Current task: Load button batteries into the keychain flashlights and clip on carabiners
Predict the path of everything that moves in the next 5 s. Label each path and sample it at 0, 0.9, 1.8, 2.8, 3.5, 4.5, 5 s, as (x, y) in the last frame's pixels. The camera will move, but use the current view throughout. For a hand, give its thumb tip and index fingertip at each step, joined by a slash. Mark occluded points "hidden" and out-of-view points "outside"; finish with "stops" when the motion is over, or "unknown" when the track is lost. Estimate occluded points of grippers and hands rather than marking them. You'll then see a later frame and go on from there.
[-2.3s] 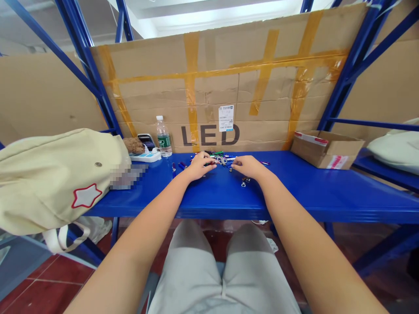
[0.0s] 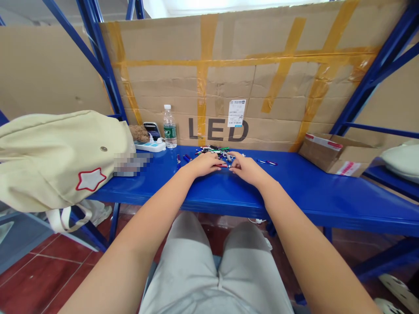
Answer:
red keychain flashlight: (221, 166) (223, 169) (225, 162) (225, 165) (226, 162) stops
left hand: (220, 168)/(226, 165) (221, 172)/(225, 171) (227, 166)/(227, 167) (225, 168)/(226, 169) (227, 166)/(228, 165) (230, 165)/(231, 163) (230, 164)/(230, 162)
right hand: (231, 169)/(225, 154) (230, 172)/(222, 160) (231, 164)/(232, 161) (230, 163)/(231, 168) (231, 161)/(237, 169) (231, 154)/(237, 164) (236, 149)/(236, 165)

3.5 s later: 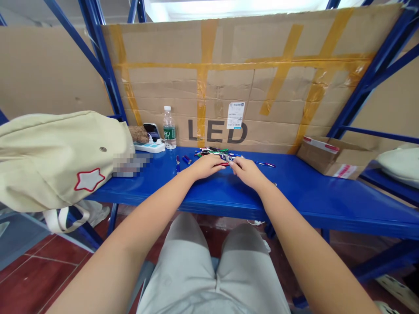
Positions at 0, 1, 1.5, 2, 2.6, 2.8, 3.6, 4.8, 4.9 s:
red keychain flashlight: (225, 163) (227, 163) (228, 162) (222, 164) (227, 160) (228, 159) (220, 154) stops
red carabiner: hidden hidden hidden hidden hidden hidden (258, 173) (228, 151) (229, 151)
left hand: (225, 167)/(227, 167) (229, 166)/(230, 164) (229, 165)/(229, 163) (227, 167)/(228, 168) (227, 160)/(227, 156) (227, 160)/(226, 157) (221, 156)/(220, 154) (230, 153)/(228, 157) (229, 155)/(226, 160)
right hand: (229, 162)/(235, 170) (230, 156)/(236, 166) (235, 150)/(235, 167) (231, 162)/(229, 165) (232, 154)/(234, 166) (231, 156)/(233, 168) (250, 157)/(254, 163) (227, 149)/(225, 149) (229, 156)/(228, 147)

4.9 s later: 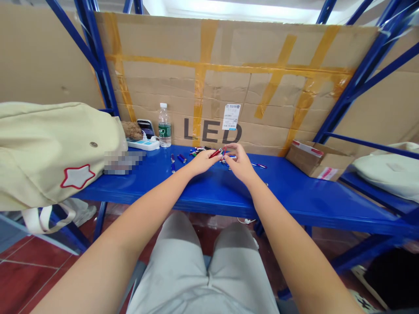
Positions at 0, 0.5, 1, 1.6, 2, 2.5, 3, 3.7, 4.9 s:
red keychain flashlight: (215, 154) (215, 155) (214, 157) (217, 164) (214, 161) (210, 156) (210, 156) hidden hidden
blue keychain flashlight: (182, 159) (182, 159) (182, 159) (182, 159) (182, 159) (182, 159) (184, 159) (186, 158) (214, 166)
red carabiner: (225, 151) (227, 158) (225, 161) (225, 162) (226, 162) hidden hidden hidden hidden
left hand: (226, 155)/(222, 160) (225, 160)/(220, 162) (221, 161)/(218, 164) (223, 167)/(216, 171) (217, 164)/(213, 165) (213, 146)/(214, 142) (196, 157)/(197, 156) (186, 162)/(189, 159) (215, 171)/(218, 159)
right hand: (225, 156)/(224, 147) (227, 160)/(227, 165) (222, 166)/(223, 166) (225, 162)/(224, 165) (226, 164)/(225, 164) (233, 164)/(232, 161) (235, 166)/(232, 167) (234, 170)/(229, 170) (220, 163)/(219, 164)

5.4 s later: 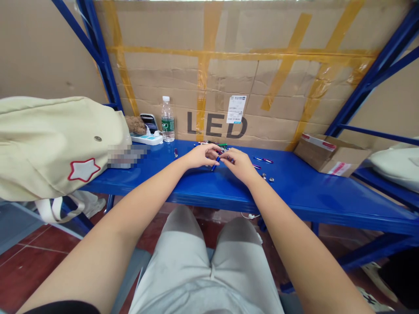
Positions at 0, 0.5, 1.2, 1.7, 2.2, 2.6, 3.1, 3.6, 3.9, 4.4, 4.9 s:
blue keychain flashlight: (217, 160) (214, 155) (211, 152) (209, 154) (210, 158) (214, 158) (209, 154) (199, 153) (204, 156) (201, 151) (200, 155)
left hand: (218, 165)/(223, 152) (216, 161)/(217, 153) (213, 158)/(212, 149) (212, 160)/(214, 152) (212, 164)/(210, 161) (215, 165)/(215, 162) (209, 160)/(210, 158) (202, 158)/(202, 156) (207, 162)/(207, 160) (205, 156)/(202, 156) (204, 160)/(199, 159)
right hand: (222, 159)/(219, 160) (225, 161)/(219, 158) (221, 163)/(214, 165) (223, 164)/(220, 164) (223, 165)/(222, 166) (221, 154)/(221, 154) (221, 155)/(218, 153) (210, 160)/(211, 162) (212, 151)/(211, 150) (210, 160)/(209, 160) (208, 165)/(206, 167)

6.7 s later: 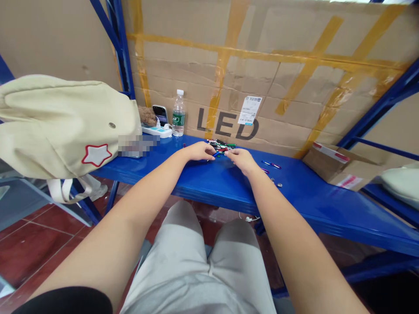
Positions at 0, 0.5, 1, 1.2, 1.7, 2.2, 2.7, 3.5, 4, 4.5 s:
blue keychain flashlight: (215, 154) (218, 155) (218, 156) (219, 156) (225, 153) (227, 155) (232, 153) stops
flashlight end cap with keyring: (272, 182) (272, 182) (273, 180) (273, 180) (243, 150) (233, 152) (236, 152) stops
left hand: (215, 160)/(215, 157) (217, 160)/(218, 157) (217, 161)/(218, 157) (217, 161)/(218, 158) (224, 159)/(223, 159) (227, 161)/(227, 160) (231, 156)/(232, 158) (230, 155)/(234, 151) (233, 155)/(233, 155) (234, 154)/(232, 156)
right hand: (223, 153)/(224, 157) (228, 146)/(227, 148) (274, 177)/(272, 180) (271, 176)/(270, 180) (243, 147)/(241, 152) (234, 150)/(233, 155) (237, 151)/(236, 157) (236, 150)/(238, 157) (235, 153)/(239, 161) (236, 149)/(236, 163)

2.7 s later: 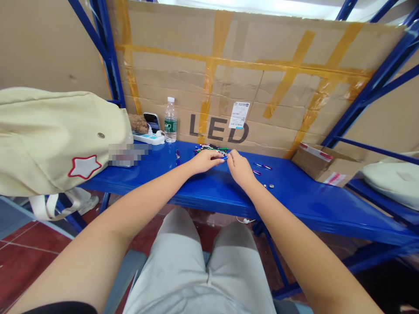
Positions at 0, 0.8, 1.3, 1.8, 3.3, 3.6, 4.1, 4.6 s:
blue keychain flashlight: (225, 158) (224, 157) (226, 158) (225, 158) (220, 160) (221, 154) (216, 151) (215, 154)
blue carabiner: (258, 164) (258, 164) (258, 164) (258, 164) (260, 164) (241, 153) (224, 153) (224, 155)
left hand: (224, 161)/(225, 162) (222, 159)/(226, 156) (225, 160)/(225, 159) (226, 158)/(224, 161) (223, 162)/(224, 159) (224, 155)/(224, 158) (220, 154)/(217, 154) (220, 157)/(221, 160)
right hand: (229, 156)/(228, 161) (228, 154)/(230, 161) (228, 157)/(232, 166) (227, 153)/(229, 167) (253, 162)/(256, 164) (242, 152)/(239, 147) (222, 151)/(222, 152) (225, 152)/(226, 153)

